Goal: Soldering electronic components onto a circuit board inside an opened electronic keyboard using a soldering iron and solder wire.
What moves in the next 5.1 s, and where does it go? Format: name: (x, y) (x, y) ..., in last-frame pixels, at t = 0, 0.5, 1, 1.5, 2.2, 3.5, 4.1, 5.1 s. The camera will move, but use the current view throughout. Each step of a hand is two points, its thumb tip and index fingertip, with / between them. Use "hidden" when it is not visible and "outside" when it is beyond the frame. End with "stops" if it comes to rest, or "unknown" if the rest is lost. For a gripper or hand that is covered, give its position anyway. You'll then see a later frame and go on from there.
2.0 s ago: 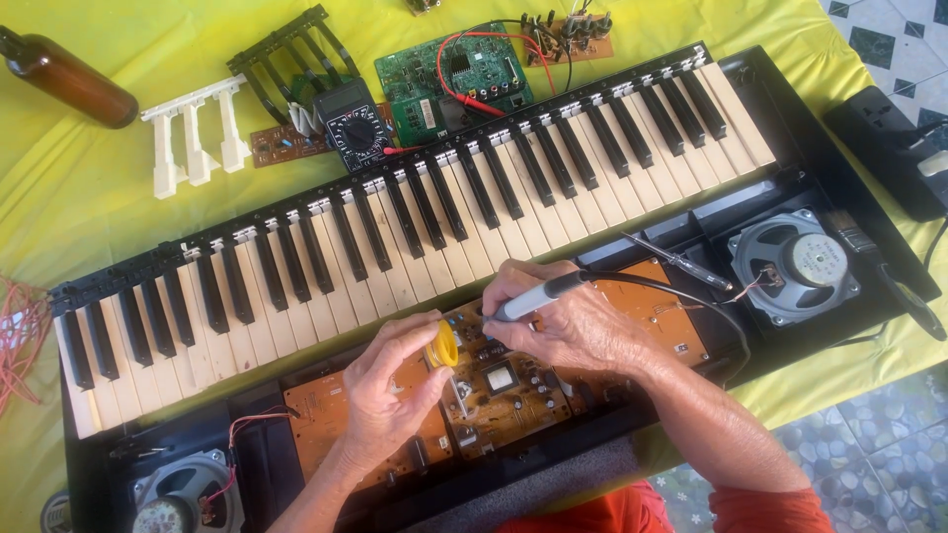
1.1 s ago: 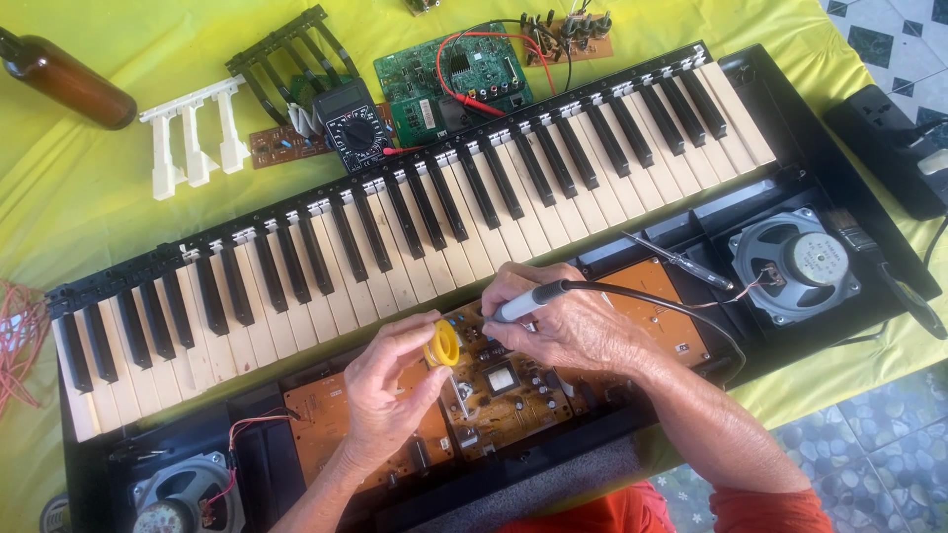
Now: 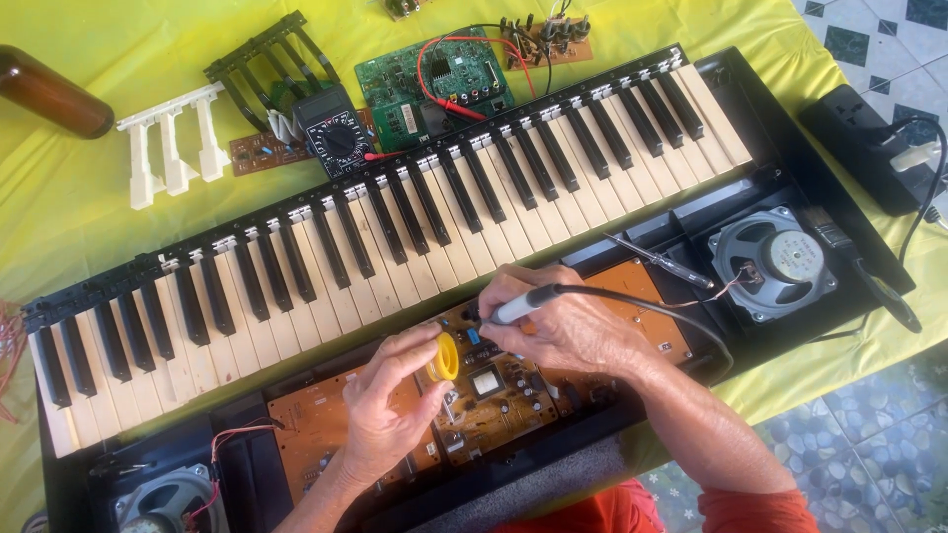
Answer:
grey soldering iron: (512, 308) (510, 313) (521, 305) (526, 306) (536, 300) (570, 346) (540, 377) (516, 460)
yellow solder wire spool: (441, 357) (452, 359) (451, 360) (460, 360) (463, 363) (411, 365) (407, 372) (434, 411)
left hand: (451, 379)/(433, 348) (461, 385)/(445, 350) (458, 386)/(442, 350) (468, 385)/(459, 350) (470, 388)/(457, 352) (423, 389)/(402, 351) (414, 392)/(398, 355) (434, 430)/(431, 406)
right hand: (483, 329)/(491, 321) (480, 333)/(488, 322) (485, 325)/(495, 315) (489, 323)/(498, 315) (502, 316)/(513, 310) (545, 363)/(510, 356) (516, 394)/(506, 358) (516, 468)/(525, 478)

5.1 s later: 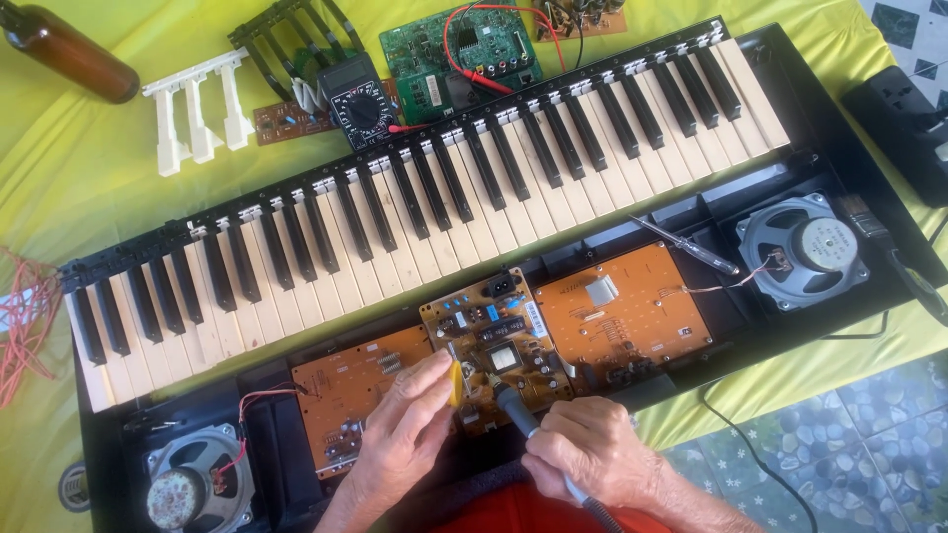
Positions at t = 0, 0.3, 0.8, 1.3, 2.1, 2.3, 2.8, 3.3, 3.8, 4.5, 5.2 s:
grey soldering iron: (533, 432) (532, 426) (532, 424) (528, 424) (529, 423) (525, 422) (526, 422) (527, 426) (526, 424) (539, 417) (544, 385)
yellow solder wire spool: (453, 382) (453, 380) (455, 382) (454, 387) (455, 393) (455, 392) (459, 398) hidden hidden (424, 385) (427, 377)
left hand: (452, 400)/(451, 377) (452, 394)/(447, 377) (453, 400)/(450, 379) (450, 401)/(451, 383) (455, 404)/(454, 386) (457, 407)/(454, 387) (463, 401)/(467, 392) (466, 404)/(470, 394) (469, 407)/(471, 394) (437, 403)/(412, 379) (441, 396)/(417, 372)
right hand: (533, 440)/(541, 450) (530, 433)/(540, 446) (532, 428)/(539, 442) (530, 425)/(534, 441) (527, 425)/(533, 435) (525, 423)/(532, 437) (530, 423)/(534, 438) (533, 424)/(537, 441) (529, 426)/(537, 438) (540, 427)/(547, 429) (534, 384)/(541, 388)

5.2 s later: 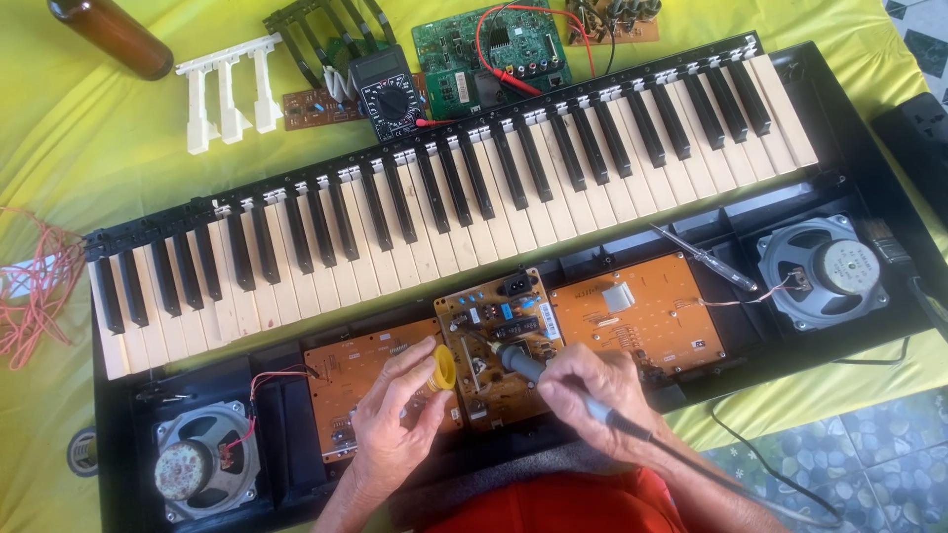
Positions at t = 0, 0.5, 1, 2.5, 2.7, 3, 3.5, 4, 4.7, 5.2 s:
grey soldering iron: (557, 385) (575, 353) (568, 360) (673, 363) (661, 367) (651, 365) (630, 375) (599, 374) (589, 372) (596, 378)
yellow solder wire spool: (440, 369) (427, 354) (411, 353) (499, 360) (502, 358) (500, 359) (478, 364) (467, 369) stops
left hand: (452, 388)/(431, 363) (428, 376)/(415, 341) (420, 375)/(399, 338) (503, 383)/(488, 348) (510, 380)/(491, 348) (508, 380)/(489, 350) (488, 385)/(467, 357) (478, 387)/(456, 361) stops
right hand: (547, 383)/(553, 388) (569, 347)/(576, 360) (564, 354)/(569, 369) (676, 354)/(675, 369) (661, 360)/(666, 377) (646, 362)/(648, 373) (626, 373)/(628, 383) (584, 376)/(595, 381) (575, 375)/(584, 381) (582, 378)/(591, 384)

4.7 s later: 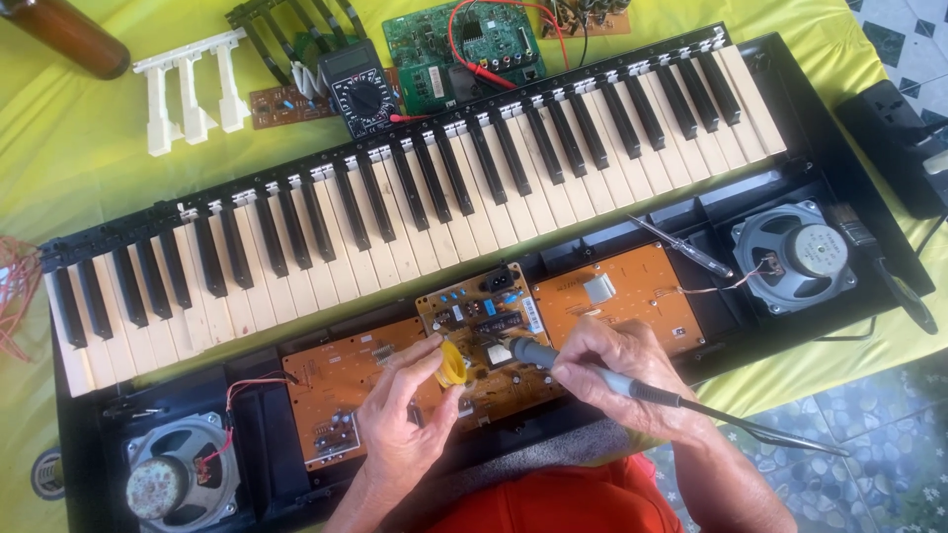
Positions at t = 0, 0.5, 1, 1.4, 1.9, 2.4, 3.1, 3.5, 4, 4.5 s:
grey soldering iron: (572, 366) (579, 371) (591, 377) (595, 385) (602, 383) (601, 384) (635, 388) (639, 396) (662, 366) (645, 339)
yellow solder wire spool: (449, 364) (448, 366) (444, 373) (444, 375) (445, 376) (443, 377) (440, 379) (442, 384) (450, 385) (447, 391)
left hand: (461, 381)/(436, 357) (461, 384)/(435, 358) (458, 390)/(431, 361) (458, 392)/(432, 364) (456, 394)/(433, 366) (452, 395)/(430, 367) (449, 397)/(425, 370) (452, 400)/(431, 376) (462, 403)/(439, 380) (458, 410)/(430, 386)
right hand: (558, 369)/(567, 374) (565, 372)/(574, 378) (577, 381)/(586, 387) (584, 393)/(591, 396) (595, 387)/(599, 395) (597, 387)/(602, 395) (634, 394)/(636, 405) (642, 395)/(643, 409) (670, 366)/(673, 383) (642, 337)/(648, 350)

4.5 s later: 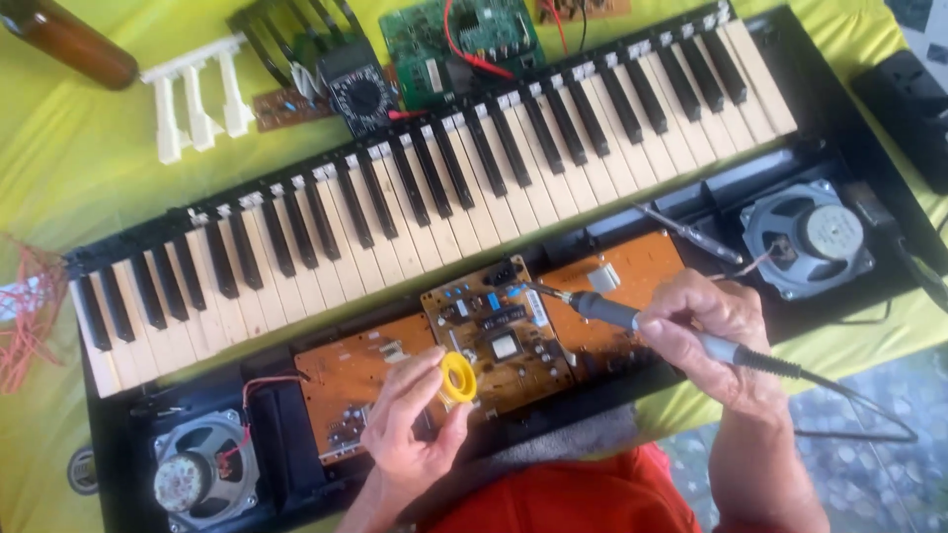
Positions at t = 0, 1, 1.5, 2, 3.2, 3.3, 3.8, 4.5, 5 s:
grey soldering iron: (649, 323) (621, 336) (625, 337) (624, 332) (622, 338) (621, 339) (617, 338) (614, 337) (621, 344)
yellow solder wire spool: (455, 379) (477, 320) (492, 327) (503, 325) (496, 330) (495, 330) (493, 329) (488, 330) (481, 327)
left hand: (467, 397)/(438, 374) (486, 341)/(465, 312) (501, 347)/(484, 320) (512, 347)/(495, 315) (504, 351)/(489, 318) (504, 352)/(487, 318) (504, 350)/(485, 318) (498, 349)/(482, 317) (491, 349)/(472, 318)
right hand: (646, 321)/(653, 333) (607, 338)/(614, 342) (616, 340)/(622, 345) (617, 335)/(621, 341) (613, 342)/(619, 346) (613, 343)/(617, 346) (610, 343)/(611, 344) (609, 337)/(609, 343) (617, 346)/(615, 348)

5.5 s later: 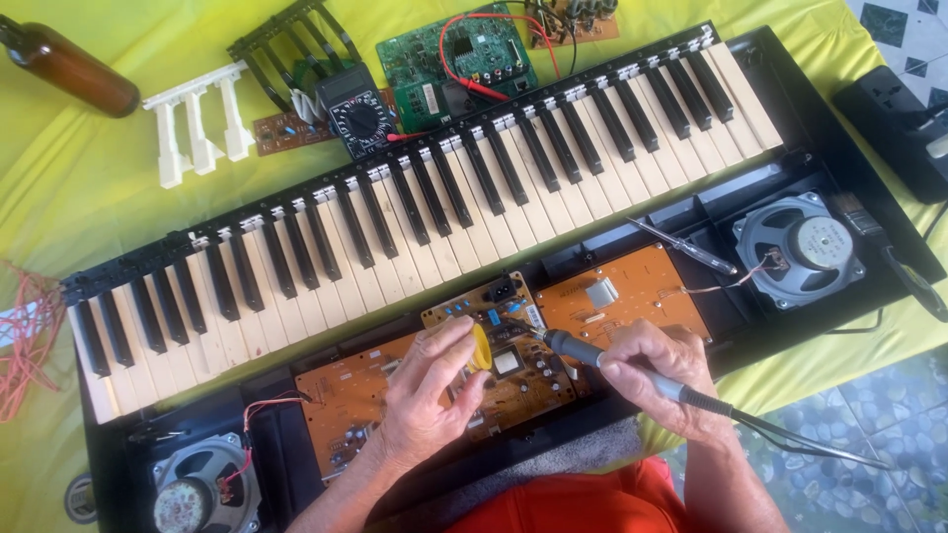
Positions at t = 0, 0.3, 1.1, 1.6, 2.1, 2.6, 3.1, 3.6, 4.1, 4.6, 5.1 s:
grey soldering iron: (612, 363) (613, 364) (617, 364) (614, 369) (601, 362) (596, 359) (592, 346) (620, 349) (624, 355) (629, 364) (612, 370)
left hand: (488, 369)/(469, 340) (485, 370)/(468, 342) (481, 369)/(461, 341) (482, 369)/(462, 341) (480, 366)/(459, 339) (478, 363)/(456, 338) (474, 361)/(455, 336) (474, 360)/(453, 336) (475, 360)/(453, 335) (472, 360)/(450, 335) (480, 364)/(463, 336)
right hand: (607, 366)/(609, 372) (610, 368)/(612, 377) (617, 366)/(620, 380) (613, 366)/(615, 376) (582, 367)/(589, 368) (567, 385)/(560, 356) (568, 368)/(557, 326) (593, 368)/(591, 334) (600, 373)/(599, 343) (599, 389)/(600, 350) (579, 389)/(579, 355)

